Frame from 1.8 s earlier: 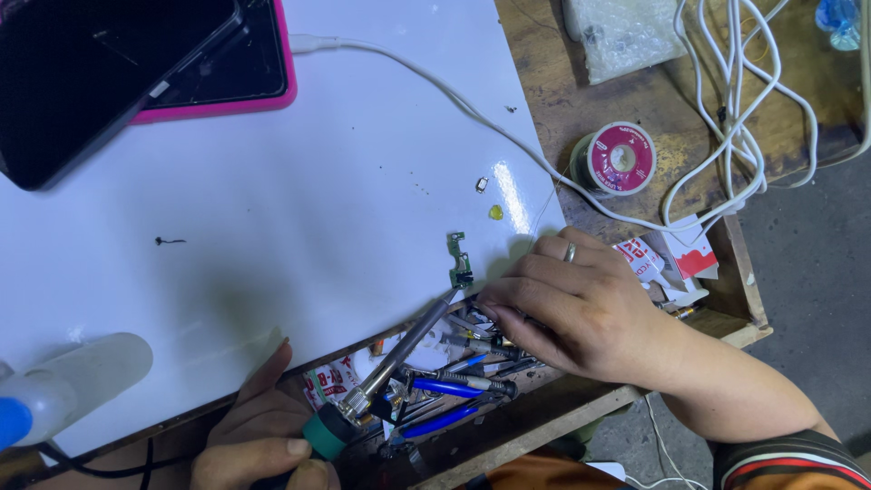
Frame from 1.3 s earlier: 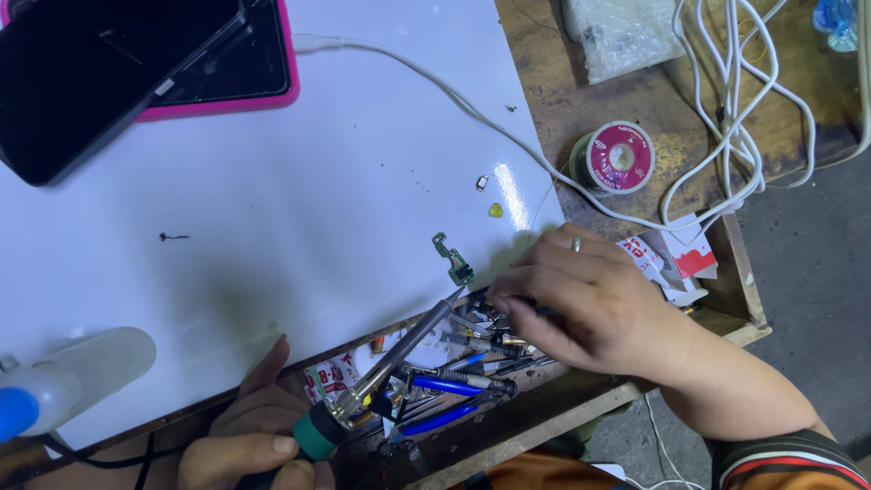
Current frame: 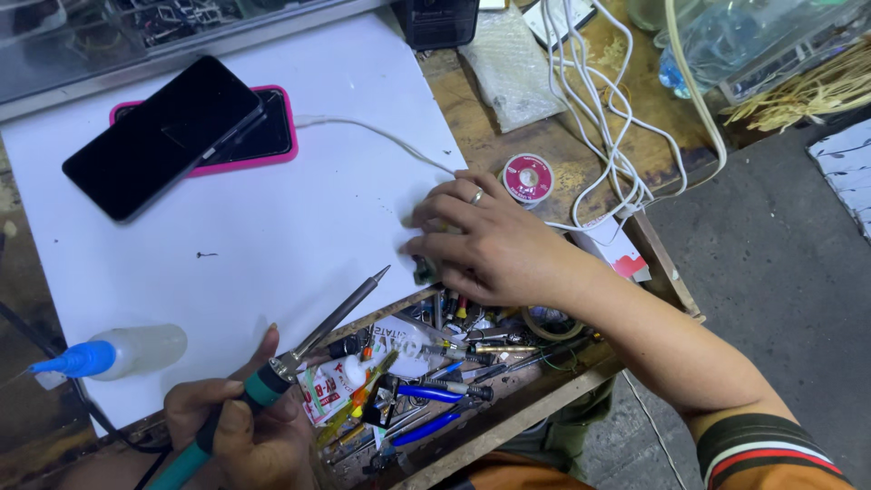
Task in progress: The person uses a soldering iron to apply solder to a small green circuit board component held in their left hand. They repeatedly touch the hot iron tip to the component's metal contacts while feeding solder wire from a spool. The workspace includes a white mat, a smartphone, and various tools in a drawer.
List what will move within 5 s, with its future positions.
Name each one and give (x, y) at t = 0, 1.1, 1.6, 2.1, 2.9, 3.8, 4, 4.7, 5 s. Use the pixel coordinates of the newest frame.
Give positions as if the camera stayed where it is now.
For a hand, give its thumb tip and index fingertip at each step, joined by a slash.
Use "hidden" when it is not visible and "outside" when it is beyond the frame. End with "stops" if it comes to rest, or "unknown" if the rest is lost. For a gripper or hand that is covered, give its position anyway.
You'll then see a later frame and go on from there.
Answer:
teal-handled soldering iron: (268, 384) (255, 360) (247, 376) (265, 371) (285, 386) stops
left hand: (238, 397)/(234, 385) (217, 382)/(226, 368) (196, 398)/(215, 386) (243, 391)/(234, 384) (255, 389)/(250, 391) (259, 386)/(246, 392) (258, 386)/(248, 392) (263, 387)/(245, 391) (265, 390)/(249, 391)
right hand: (443, 275)/(408, 249) (444, 287)/(437, 263) (449, 288)/(442, 264) (449, 292)/(434, 263) (444, 288)/(434, 267) stops

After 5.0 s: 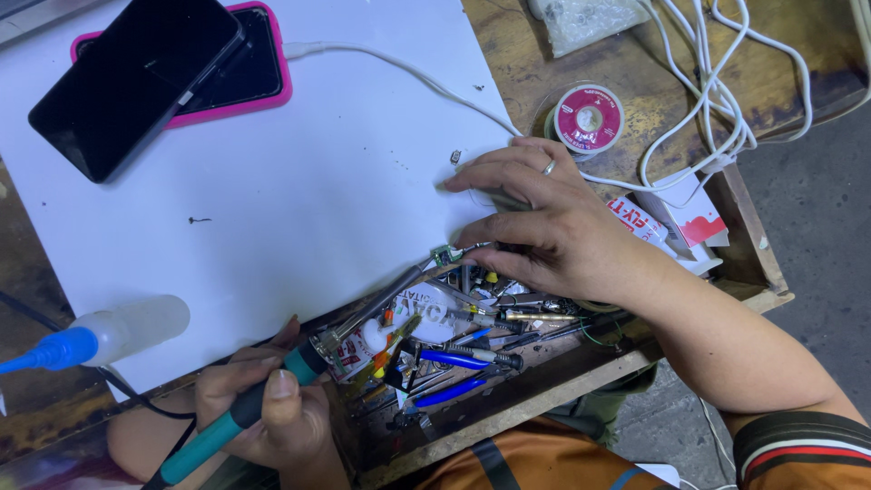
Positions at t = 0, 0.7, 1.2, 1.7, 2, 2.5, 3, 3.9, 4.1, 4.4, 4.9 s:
left hand: (279, 371)/(265, 368) (284, 376)/(273, 369) (264, 387)/(254, 368) (303, 390)/(276, 371) (309, 389)/(282, 375) (311, 387)/(284, 374) (312, 385)/(285, 371) (309, 390)/(284, 372) (309, 387)/(285, 370) (308, 388)/(282, 375) (292, 394)/(271, 373)

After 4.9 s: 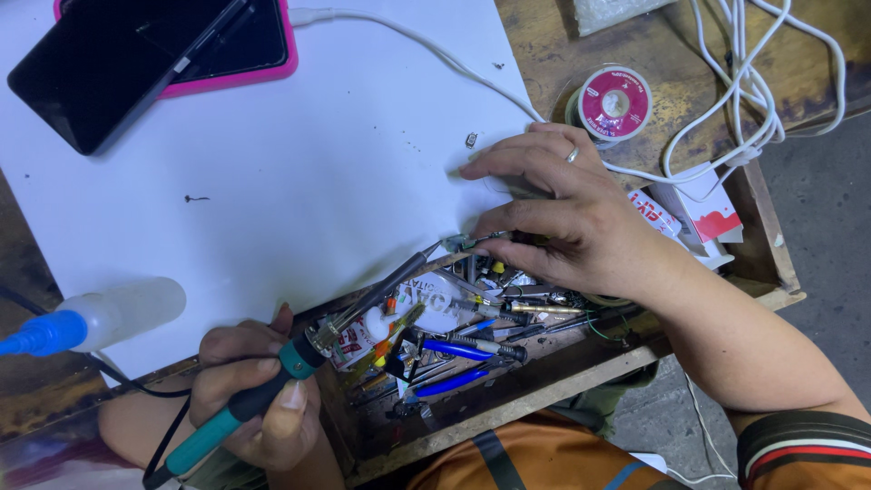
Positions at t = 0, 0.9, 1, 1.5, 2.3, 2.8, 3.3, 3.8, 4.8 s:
small green circuit board: (468, 241) (471, 237) (471, 238) (468, 238) (474, 222) (476, 225) (468, 225) stops
left hand: (293, 385)/(271, 362) (285, 383)/(256, 353) (284, 384)/(255, 355) (284, 376)/(261, 353) (285, 374)/(263, 350) (290, 369)/(267, 343) stops
right hand: (490, 257)/(479, 231) (489, 259)/(481, 230) (489, 259)/(481, 230) (492, 255)/(486, 229) (492, 245)/(482, 207) (493, 247)/(479, 217) (485, 266)/(482, 209) (487, 264)/(503, 215) (504, 250)/(495, 216)

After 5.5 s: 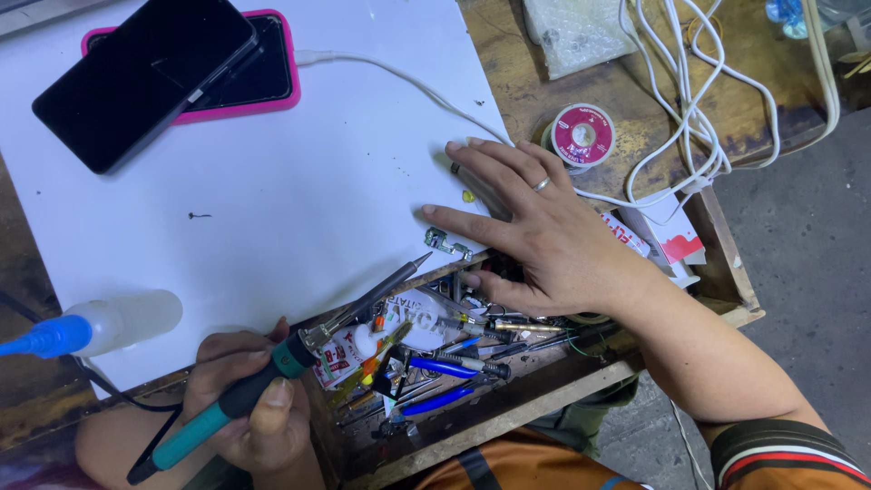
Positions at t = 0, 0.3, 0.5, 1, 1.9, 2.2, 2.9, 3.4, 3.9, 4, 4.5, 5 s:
teal-handled soldering iron: (293, 357) (290, 362) (292, 360) (291, 357) (294, 357) (278, 363) (277, 354) (282, 355) (281, 359) (284, 355) (284, 349) (283, 341)
left hand: (279, 383)/(262, 358) (277, 388)/(257, 364) (280, 388)/(258, 362) (279, 384)/(258, 360) (280, 387)/(262, 358) (265, 387)/(246, 357) (261, 385)/(243, 354) (269, 383)/(248, 355) (267, 388)/(248, 357) (269, 383)/(252, 354) (263, 372)/(246, 345) (267, 359)/(251, 341)
right hand: (472, 278)/(426, 212) (464, 274)/(433, 226) (462, 277)/(425, 221) (469, 277)/(433, 230) (470, 289)/(452, 227) (484, 268)/(496, 172) (468, 265)/(467, 239) (500, 252)/(488, 235) (511, 258)/(494, 240) (538, 246)/(527, 228) outside outside

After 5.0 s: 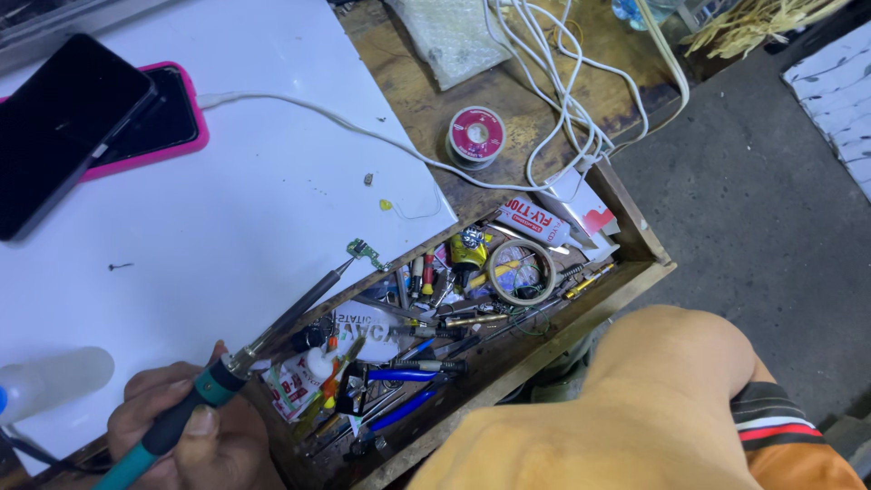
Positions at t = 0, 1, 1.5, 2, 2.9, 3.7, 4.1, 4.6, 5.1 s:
teal-handled soldering iron: (218, 384) (201, 389) (209, 390) (207, 389) (210, 389) stops
small yellow flux lump: (385, 204) (385, 204) (385, 204) (376, 217) hidden (354, 233) (371, 238) stops
left hand: (201, 405)/(182, 390) (170, 412)/(154, 403) (166, 410)/(160, 406) (163, 409)/(159, 407) (165, 411)/(156, 405) (174, 411)/(160, 405) (175, 409)/(164, 405) (178, 406)/(165, 403) (174, 414)/(164, 407)
right hand: outside (412, 237)/(406, 207) (392, 220)/(381, 200) (390, 226)/(379, 208) (378, 287)/(325, 251) (381, 240)/(338, 214) (387, 261)/(351, 225) (381, 268)/(366, 230) (398, 255)/(378, 228)

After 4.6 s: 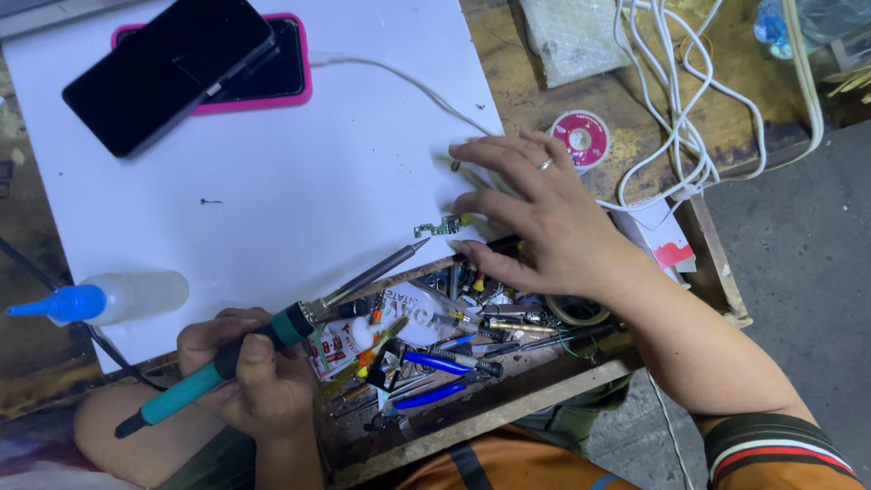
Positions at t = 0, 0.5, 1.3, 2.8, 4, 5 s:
small yellow flux lump: (465, 219) (461, 218) (465, 209) hidden (459, 187) (459, 187)
small metal charging port: (455, 165) (455, 165) (455, 165) (455, 173) (452, 230) (444, 255)
right hand: (467, 251)/(461, 210) (485, 241)/(472, 210) (483, 226)/(476, 202) (460, 193)/(460, 161) (478, 247)/(465, 230) (468, 261)/(452, 241)

